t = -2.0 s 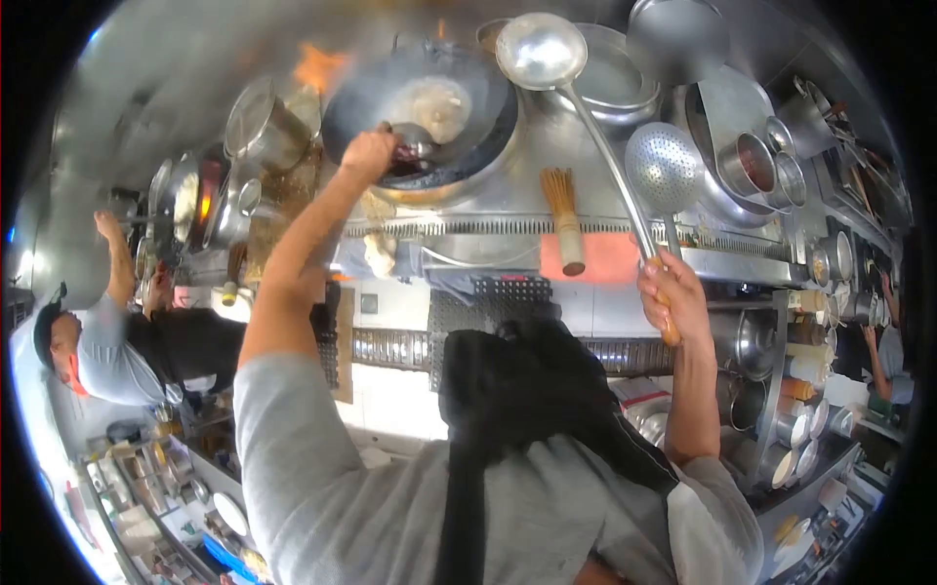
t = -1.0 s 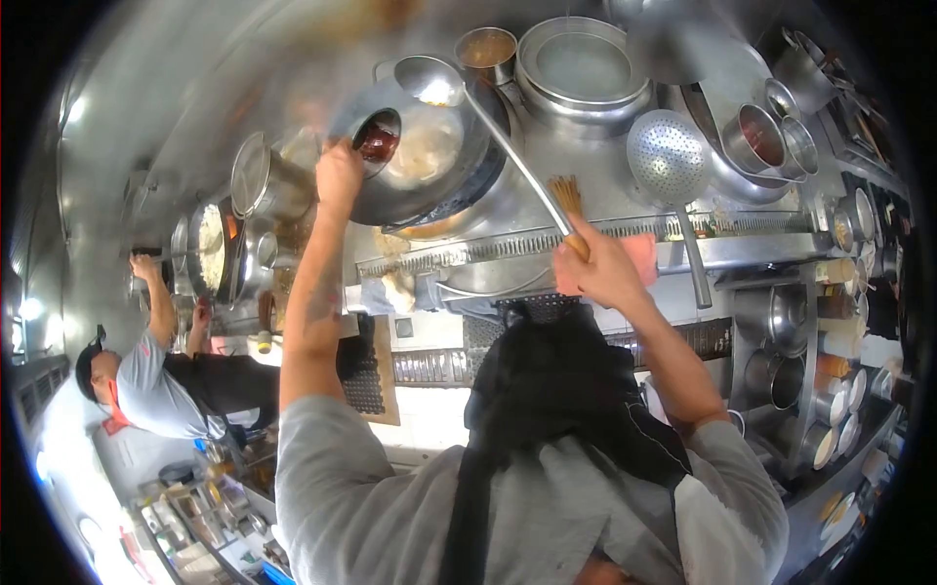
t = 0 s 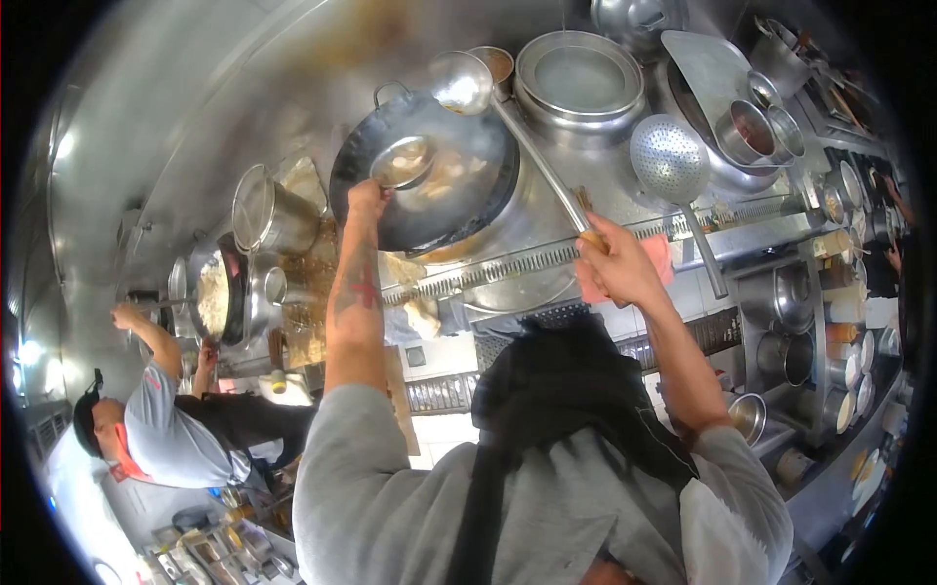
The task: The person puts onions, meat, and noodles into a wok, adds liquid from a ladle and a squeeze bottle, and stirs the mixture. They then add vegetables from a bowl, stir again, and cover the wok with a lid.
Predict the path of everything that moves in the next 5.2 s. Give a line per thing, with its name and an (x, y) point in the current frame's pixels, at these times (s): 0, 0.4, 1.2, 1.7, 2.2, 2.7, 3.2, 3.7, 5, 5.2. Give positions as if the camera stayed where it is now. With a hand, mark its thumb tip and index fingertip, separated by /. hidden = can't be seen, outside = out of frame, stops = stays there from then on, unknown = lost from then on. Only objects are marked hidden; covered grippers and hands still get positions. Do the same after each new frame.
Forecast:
long steel ladle with wooden handle: (515, 132) (525, 144) (520, 159) (492, 148) (454, 184) (508, 180) (522, 169) (469, 172) (499, 220) (500, 249)
small steel bowl: (403, 162) (405, 177) (380, 174) (358, 170) (367, 188) (426, 165) (374, 183) (350, 165) (335, 267) (323, 401)
left hand: (375, 180)/(381, 178) (373, 180)/(374, 183) (363, 190)/(364, 184) (339, 184)/(339, 193) (359, 197)/(351, 202) (389, 167)/(384, 171) (361, 192)/(358, 196) (355, 186)/(341, 191) (338, 301)/(344, 299) (338, 423)/(341, 419)
right hand: (582, 247)/(583, 220) (587, 258)/(588, 233) (602, 266)/(594, 228) (550, 215)/(545, 190) (505, 218)/(500, 222) (593, 273)/(582, 235) (590, 253)/(584, 225) (510, 228)/(509, 222) (623, 240)/(594, 218) (643, 268)/(606, 247)

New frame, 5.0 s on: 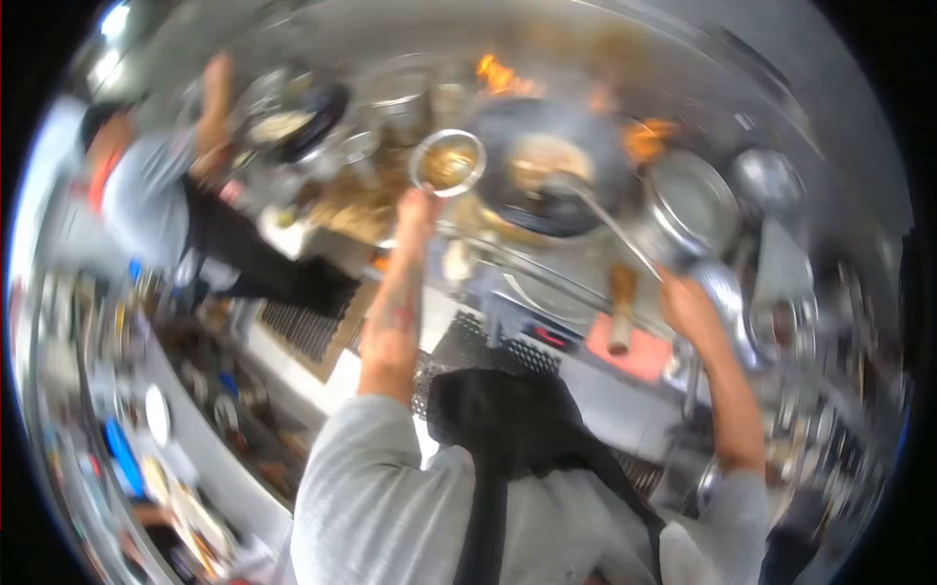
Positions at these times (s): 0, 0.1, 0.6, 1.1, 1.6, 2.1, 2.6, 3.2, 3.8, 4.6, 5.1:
long steel ladle with wooden handle: (608, 222) (604, 234) (566, 220) (596, 230) (830, 343) (830, 341) (848, 344) (769, 237) (581, 205) (807, 372) (816, 449)
small steel bowl: (448, 162) (344, 244) (224, 526) hidden hidden hidden hidden hidden hidden hidden hidden
black wok: (548, 164) (548, 164) (548, 164) (548, 164) (548, 164) (548, 164) (548, 164) (548, 164) (539, 162) (535, 137) (535, 137)
left hand: (426, 187)/(430, 190) (338, 273)/(343, 272) (236, 528)/(234, 523) (292, 397)/(308, 396) (386, 362)/(394, 368) (411, 353)/(413, 353) (417, 351)/(420, 351) (538, 239)/(534, 217) (540, 207)/(533, 204) (764, 424)/(758, 423) (791, 455)/(788, 452)
right hand: (674, 294)/(666, 268) (690, 305)/(673, 279) (583, 267)/(576, 273) (599, 311)/(587, 314) (807, 373)/(800, 378) (822, 369)/(820, 375) (836, 378)/(834, 385) (783, 306)/(780, 308) (584, 244)/(582, 251) (737, 443)/(730, 437) (801, 519)/(796, 521)

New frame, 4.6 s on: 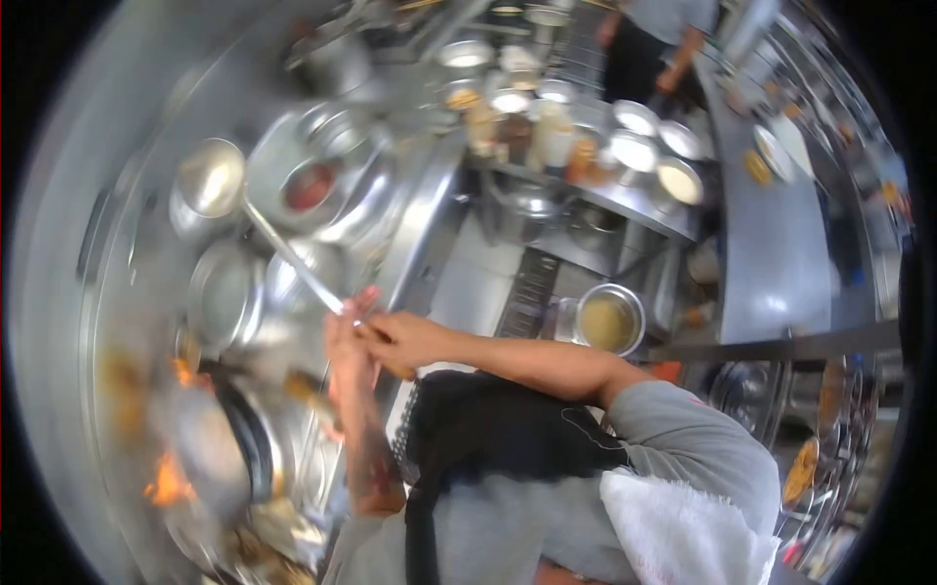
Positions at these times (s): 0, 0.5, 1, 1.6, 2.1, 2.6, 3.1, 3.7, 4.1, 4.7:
long steel ladle with wooden handle: (275, 241) (455, 92) (469, 60) (481, 54) (509, 57) (527, 38) (511, 50) (488, 40) (513, 43) (490, 63)
small metal seasoning spoon: hidden hidden (524, 65) (530, 80) (548, 65) (568, 49) (557, 63) (547, 78) (579, 65) (555, 106)
left hand: (350, 298)/(356, 297) (453, 147)/(448, 154) (455, 89)/(455, 93) (473, 83)/(474, 85) (481, 88)/(480, 92) (494, 73)/(492, 77) (489, 81)/(486, 84) (480, 65)/(477, 68) (489, 61)/(491, 66) (469, 87)/(467, 89)
right hand: (371, 349)/(374, 346) (562, 85)/(567, 92) (524, 60)/(526, 64) (544, 74)/(539, 78) (565, 61)/(566, 62) (593, 55)/(587, 58) (560, 71)/(562, 75) (549, 73)/(546, 76) (600, 60)/(597, 67) (581, 100)/(577, 104)

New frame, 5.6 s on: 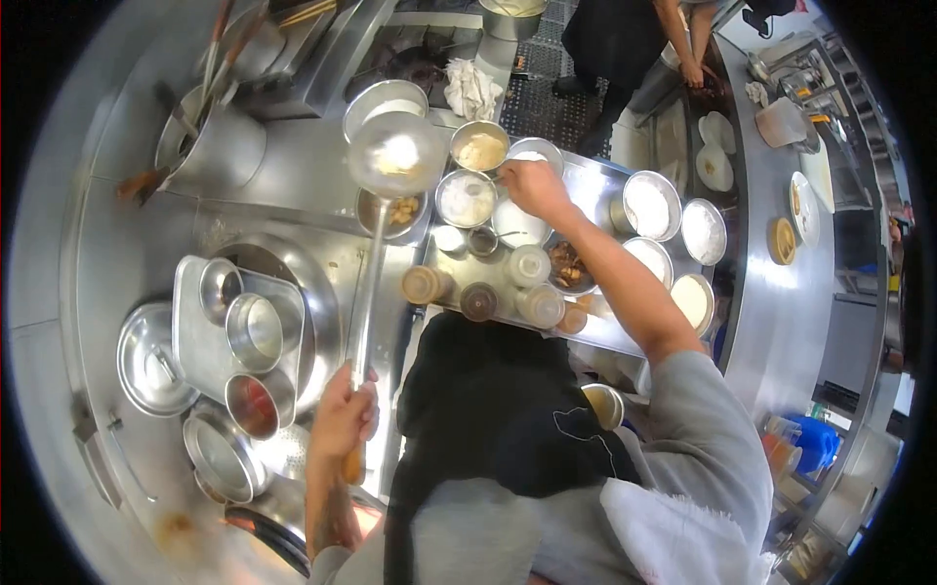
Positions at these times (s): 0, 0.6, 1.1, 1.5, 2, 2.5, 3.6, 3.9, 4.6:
long steel ladle with wooden handle: (376, 256) (442, 233) (675, 241) (693, 358) outside outside outside outside outside
squeeze bottle with tan cap: (426, 285) (412, 301) (400, 315) (388, 329) (390, 533) outside outside outside outside
left hand: (375, 385)/(376, 381) (426, 342)/(436, 348) (444, 328)/(430, 297) (434, 351)/(400, 317) outside/(352, 578) outside outside outside outside
right hand: (509, 175)/(507, 176) (508, 161)/(511, 174) (656, 332)/(649, 309) (653, 442)/(650, 415) outside outside outside outside outside

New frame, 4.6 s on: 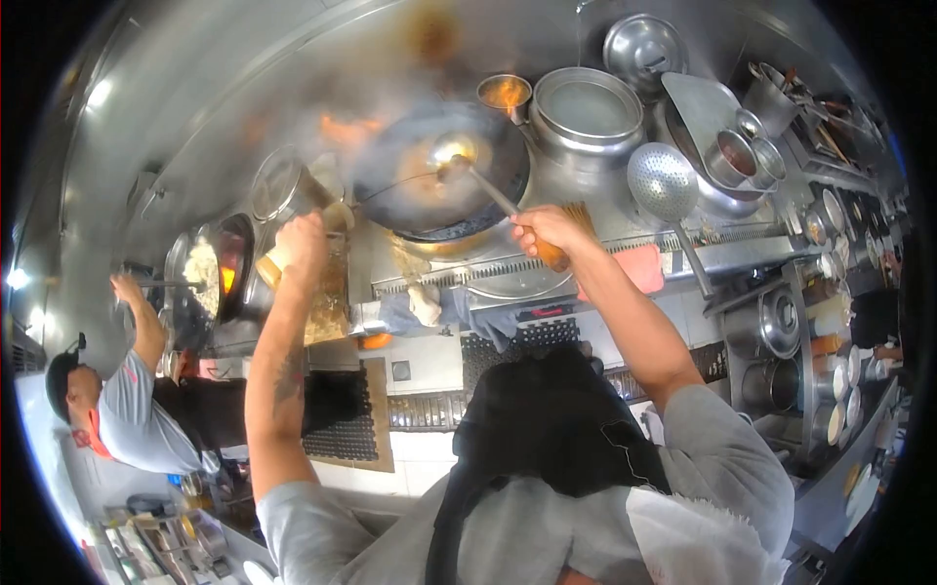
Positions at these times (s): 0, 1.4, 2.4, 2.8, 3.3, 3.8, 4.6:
long steel ladle with wooden handle: (490, 189) hidden hidden (497, 180) (487, 193) (504, 183) (622, 253)
squeeze bottle with tan cap: (303, 244) (827, 266) (835, 270) stops
dark sauce squeeze bottle: hidden hidden (804, 224) (400, 181) (347, 213) (374, 228) (820, 233)
left hand: (318, 228)/(313, 228) (820, 309)/(820, 291) (803, 243)/(776, 197) (408, 199)/(385, 179) (358, 221)/(346, 210) (389, 217)/(372, 216) (814, 239)/(812, 215)
right hand: (513, 219)/(515, 229) (776, 322)/(780, 301) (692, 269)/(683, 243) (560, 246)/(560, 244) (518, 234)/(516, 234) (534, 212)/(536, 217) (665, 316)/(668, 286)

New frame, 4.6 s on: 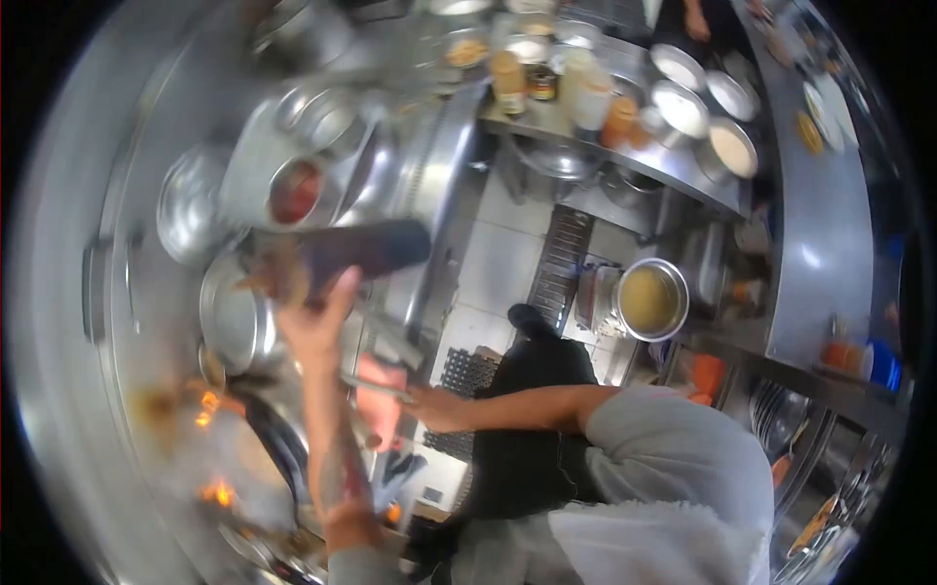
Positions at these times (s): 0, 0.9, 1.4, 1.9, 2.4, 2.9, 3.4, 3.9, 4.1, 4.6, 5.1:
long steel ladle with wooden handle: (363, 383) (356, 374) (352, 369) (352, 369) (352, 369) (352, 369) (352, 369) (345, 368) (346, 363) (354, 331) (270, 385)
block of pale dried noodles: hidden hidden outside outside outside outside (293, 576) (273, 532) (273, 532) (254, 558) (258, 497)
left hand: (350, 273)/(317, 246) (368, 485)/(389, 472) outside outside outside outside (295, 584)/(292, 581) (302, 565)/(275, 576) (290, 563)/(266, 554) (243, 571)/(231, 557) (280, 523)/(273, 514)
right hand: (422, 416)/(394, 400) (398, 482)/(365, 479) (479, 559)/(466, 564) (467, 545)/(448, 535) (497, 542)/(485, 532) (491, 570)/(476, 563) (467, 486)/(460, 473) (414, 463)/(412, 451) (389, 447)/(386, 433) (413, 407)/(410, 395) (336, 498)/(336, 484)

